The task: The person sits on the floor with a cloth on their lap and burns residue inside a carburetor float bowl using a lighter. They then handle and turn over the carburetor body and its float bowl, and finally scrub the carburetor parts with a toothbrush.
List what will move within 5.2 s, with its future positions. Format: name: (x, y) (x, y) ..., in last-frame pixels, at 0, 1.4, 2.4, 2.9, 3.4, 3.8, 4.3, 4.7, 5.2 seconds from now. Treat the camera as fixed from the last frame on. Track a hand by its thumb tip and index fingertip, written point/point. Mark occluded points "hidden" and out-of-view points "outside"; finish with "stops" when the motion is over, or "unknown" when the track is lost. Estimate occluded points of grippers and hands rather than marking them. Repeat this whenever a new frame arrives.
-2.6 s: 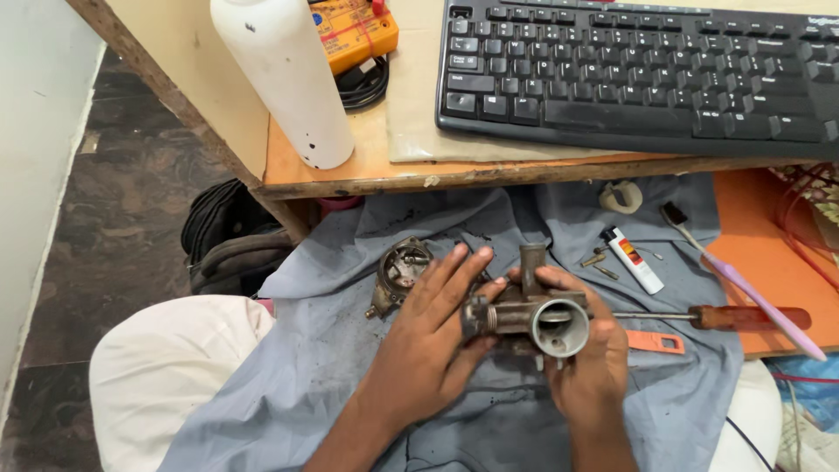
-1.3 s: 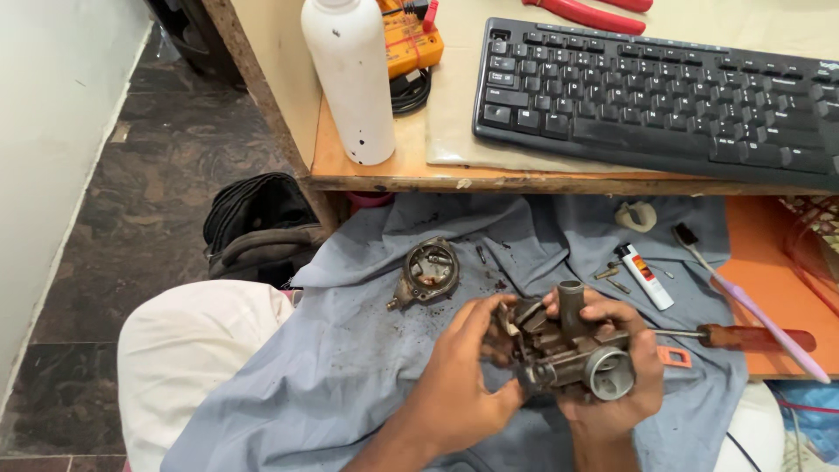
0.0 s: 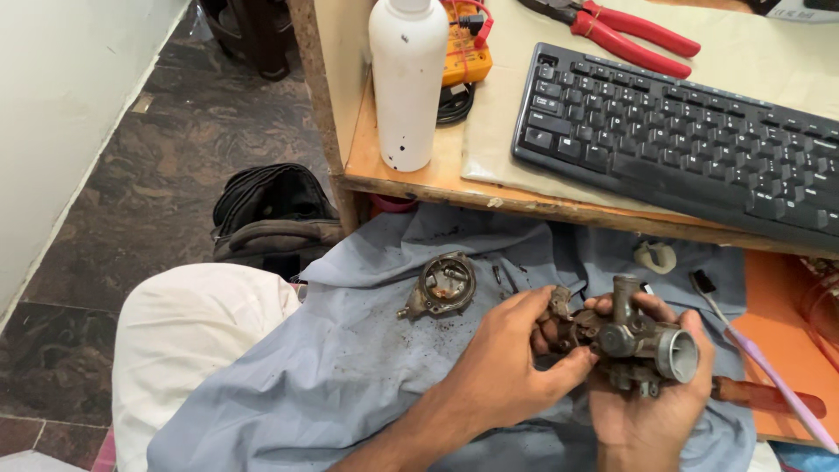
metal carburetor body: (621, 341) (599, 355) (554, 383) (583, 382) (554, 388) (544, 386) (548, 389) (521, 392) (550, 395)
left hand: (591, 359)/(564, 316) (612, 354)/(593, 317) (508, 338)/(528, 340) (544, 378)/(525, 355) (510, 343)/(473, 382) (500, 333)/(459, 385) (499, 328)/(459, 379) (469, 333)/(440, 399) (498, 339)/(456, 406)
right hand: (699, 321)/(639, 297) (672, 337)/(626, 303) (624, 366)/(597, 323) (651, 367)/(607, 323) (619, 365)/(586, 327) (613, 362)/(580, 324) (615, 367)/(577, 328) (583, 374)/(559, 335) (573, 410)/(578, 330)

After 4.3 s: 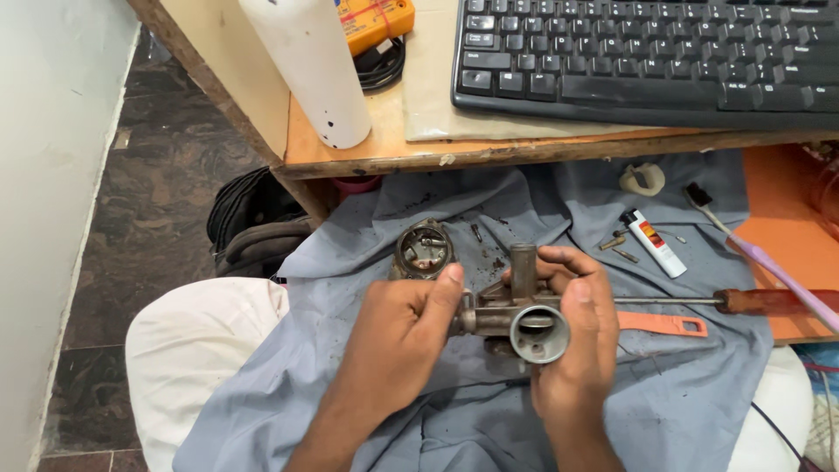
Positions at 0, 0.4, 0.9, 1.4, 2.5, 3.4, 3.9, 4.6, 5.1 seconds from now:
metal carburetor body: (519, 319) (494, 328) (520, 325) (527, 313) (548, 315) (550, 318) (553, 320) (548, 319) (544, 321)
left hand: (457, 268)/(430, 328) (434, 281)/(416, 351) (460, 280)/(432, 354) (468, 265)/(441, 341) (499, 265)/(464, 341) (496, 268)/(457, 344) (504, 269)/(464, 347) (495, 267)/(460, 345) (544, 359)/(512, 260)
right hand: (582, 282)/(545, 252) (551, 296)/(527, 263) (539, 334)/(545, 253) (545, 317)/(554, 245) (578, 320)/(571, 245) (579, 349)/(576, 229) (584, 346)/(571, 237) (574, 326)/(568, 244) (577, 335)/(561, 238)

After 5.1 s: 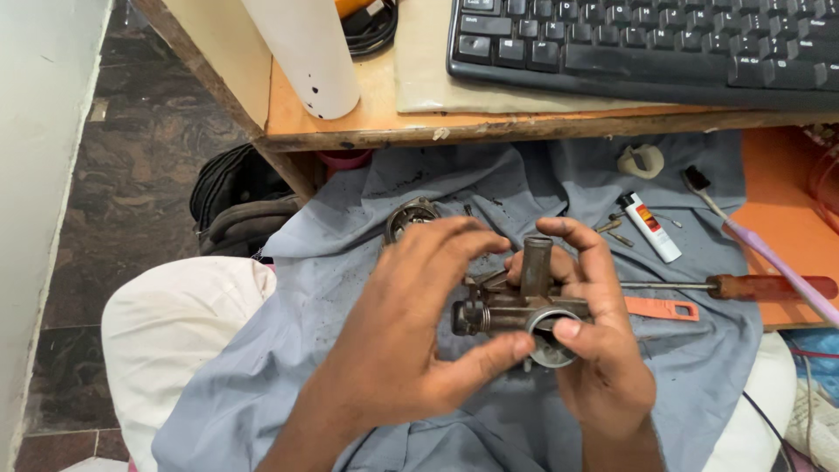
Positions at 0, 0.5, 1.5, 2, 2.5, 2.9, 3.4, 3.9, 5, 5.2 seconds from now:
metal carburetor body: (527, 311) (521, 298) (535, 289) (512, 310) stops
left hand: (524, 353)/(494, 247) (515, 339)/(504, 263) (493, 321)/(486, 244) (459, 306)/(451, 283) (467, 292)/(433, 302) (459, 263)/(421, 333) (454, 264)/(418, 332) (466, 269)/(424, 329) (457, 294)/(426, 336) (455, 272)/(416, 336)
right hand: (560, 326)/(547, 223) (542, 309)/(560, 218) (577, 292)/(555, 254) (591, 280)/(538, 267) (597, 275)/(545, 268) stops

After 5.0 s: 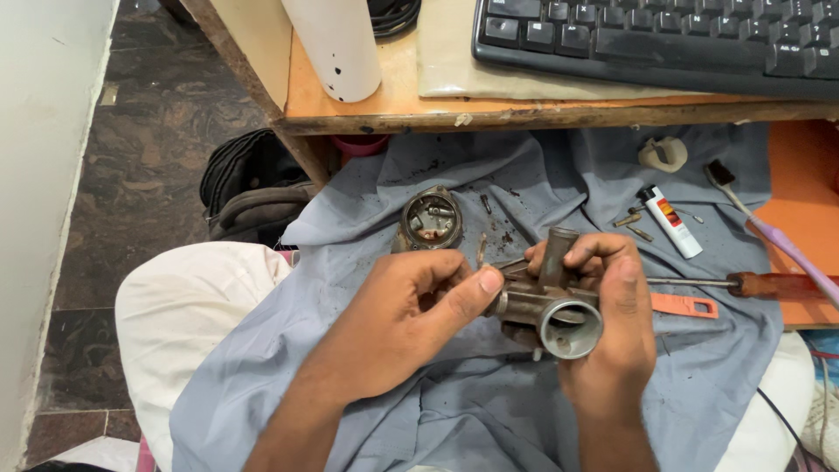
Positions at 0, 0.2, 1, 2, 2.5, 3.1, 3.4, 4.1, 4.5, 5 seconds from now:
metal carburetor body: (547, 303) (552, 301) (548, 301) (553, 290) (557, 287) (546, 303) (547, 309) (541, 317) stops
left hand: (492, 280)/(456, 323) (489, 258)/(445, 323) (486, 246)/(452, 339) (493, 317)/(497, 246) (505, 314)/(501, 242) (499, 344)/(484, 271) (498, 348)/(487, 297) (482, 327)/(464, 323) (473, 314)/(454, 334) (481, 321)/(462, 351)
right hand: (631, 262)/(575, 263) (636, 258)/(578, 260) (578, 315)/(573, 255) (586, 296)/(580, 238) (688, 276)/(568, 224) (679, 273)/(546, 239) (672, 275)/(547, 245) (653, 269)/(542, 247) (643, 267)/(537, 248) (645, 266)/(540, 247)

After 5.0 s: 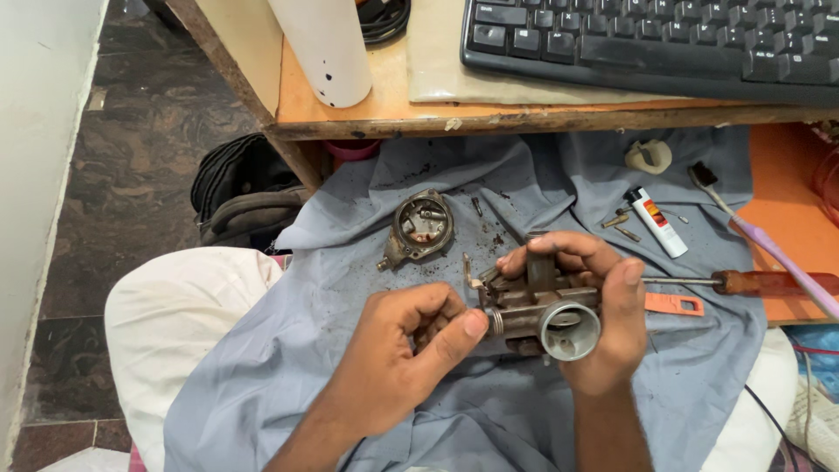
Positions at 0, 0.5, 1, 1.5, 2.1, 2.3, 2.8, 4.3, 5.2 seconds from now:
metal carburetor body: (539, 313) (531, 316) (542, 314) (570, 306) (600, 293) (599, 293) (587, 291) (553, 331) (535, 328)
left hand: (480, 319)/(462, 349) (466, 283)/(463, 346) (497, 361)/(467, 341) (504, 360)/(501, 297) (487, 333)/(478, 276) (492, 336)/(480, 269) (560, 336)/(513, 256) (501, 308)/(511, 258) (484, 269)/(515, 254)
right hand: (640, 263)/(537, 246) (630, 263)/(531, 249) (643, 259)/(546, 253) (657, 244)/(568, 255) (669, 244)/(632, 248) (661, 246)/(627, 250) (648, 249)/(615, 251) (617, 308)/(590, 277) (581, 312)/(567, 249)

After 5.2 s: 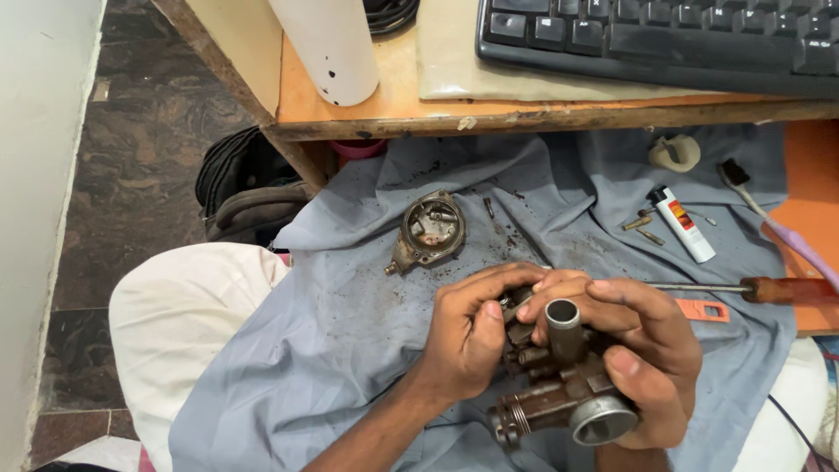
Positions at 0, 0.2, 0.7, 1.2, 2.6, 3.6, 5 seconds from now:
metal carburetor body: (561, 375) (552, 365) (653, 347) (631, 337) (598, 382) (589, 312) (565, 320)
left hand: (501, 304)/(536, 280) (493, 289)/(530, 273) (545, 361)/(541, 272) (551, 357)/(533, 294) (512, 349)/(523, 283) (548, 393)/(535, 304) (511, 327)/(509, 275)
right hand: (618, 359)/(601, 281) (614, 348)/(589, 286) (725, 311)/(687, 266) (689, 301)/(644, 259) (677, 369)/(621, 317) (657, 322)/(663, 271) (630, 321)/(592, 301)

